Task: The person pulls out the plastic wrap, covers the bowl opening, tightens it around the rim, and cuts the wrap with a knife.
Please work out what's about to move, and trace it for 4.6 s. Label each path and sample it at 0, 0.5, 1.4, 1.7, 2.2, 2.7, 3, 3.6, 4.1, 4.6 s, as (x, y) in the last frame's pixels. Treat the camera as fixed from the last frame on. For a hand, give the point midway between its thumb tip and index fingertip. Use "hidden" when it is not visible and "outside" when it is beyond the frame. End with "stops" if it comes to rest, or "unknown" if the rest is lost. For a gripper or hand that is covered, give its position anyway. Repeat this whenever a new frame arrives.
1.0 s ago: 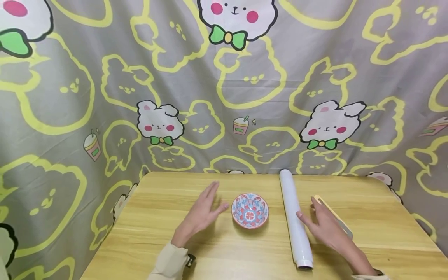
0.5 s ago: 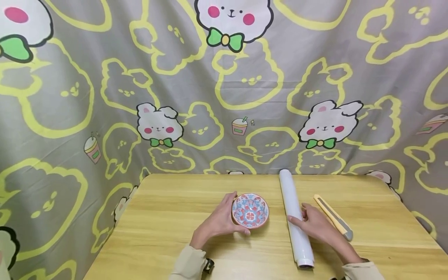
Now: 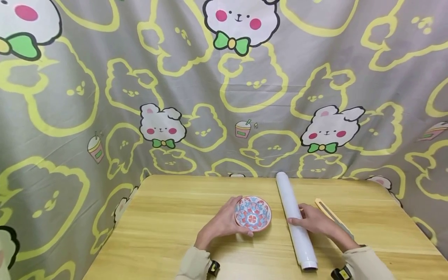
roll of plastic wrap: (294, 219) (286, 208) (265, 191) (263, 190) (263, 190) (263, 193) stops
left hand: (248, 216) (246, 217) (250, 215) (250, 211) (234, 181) (235, 191) (232, 190) stops
right hand: (293, 216) (286, 208) (270, 193) (267, 191) (267, 191) (276, 195) (278, 194) (279, 197) (279, 195) (280, 190)

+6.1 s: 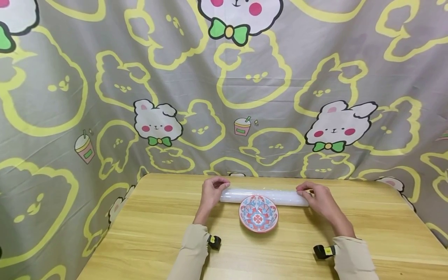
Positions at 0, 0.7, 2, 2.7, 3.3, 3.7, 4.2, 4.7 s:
left hand: (230, 184) (228, 180) (225, 169) (223, 157) (221, 151) (219, 146) (218, 143) (216, 151)
right hand: (300, 192) (298, 186) (303, 173) (303, 161) (306, 154) (307, 149) (307, 144) (313, 156)

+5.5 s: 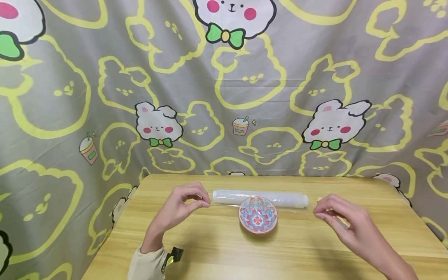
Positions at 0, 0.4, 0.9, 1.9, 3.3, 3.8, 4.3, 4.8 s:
left hand: (209, 207) (210, 233) (213, 256) (218, 251) (233, 220) (238, 218) (241, 216) (244, 214)
right hand: (318, 216) (317, 239) (312, 264) (303, 262) (279, 222) (276, 219) (276, 220) (273, 216)

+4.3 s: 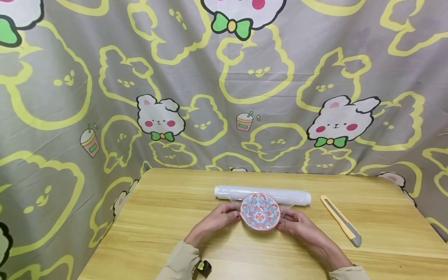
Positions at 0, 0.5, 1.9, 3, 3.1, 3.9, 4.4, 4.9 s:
red and blue patterned bowl: (260, 212) (260, 212) (260, 213) (250, 208) (250, 209) (249, 204) stops
roll of plastic wrap: (262, 194) (262, 194) (263, 194) (271, 204) (272, 206) (272, 216) stops
left hand: (244, 213) (246, 211) (242, 222) (244, 217) (243, 217) (242, 207) stops
right hand: (279, 218) (276, 213) (296, 188) (286, 211) (284, 214) (275, 216) (276, 202) (274, 205)

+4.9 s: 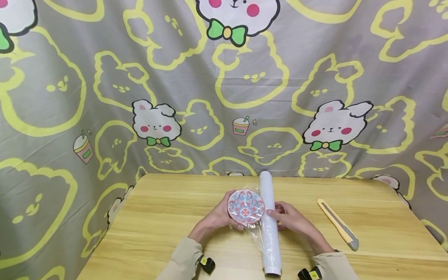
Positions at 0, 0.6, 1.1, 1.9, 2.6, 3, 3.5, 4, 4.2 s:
roll of plastic wrap: (269, 221) (273, 217) (276, 218) (281, 218) (285, 220) stops
right hand: (271, 210) (274, 206) (275, 203) (282, 202) stops

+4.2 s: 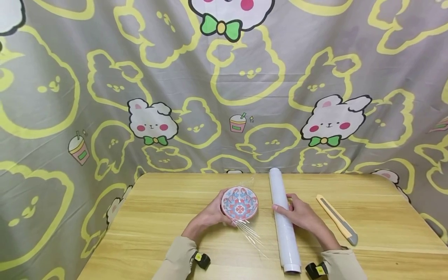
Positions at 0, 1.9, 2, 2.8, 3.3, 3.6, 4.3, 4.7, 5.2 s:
yellow and gray utility knife: (337, 219) (332, 205) (331, 203) (320, 201) (320, 197) (322, 195) (274, 183) (275, 186) (278, 185)
left hand: (234, 208) (234, 209) (234, 209) (234, 209) (234, 209) (234, 208) (232, 194) (261, 177) (263, 178)
right hand: (281, 201) (329, 205) (327, 200) (317, 200) (315, 194) (315, 191) (273, 179) (273, 178) (277, 178)

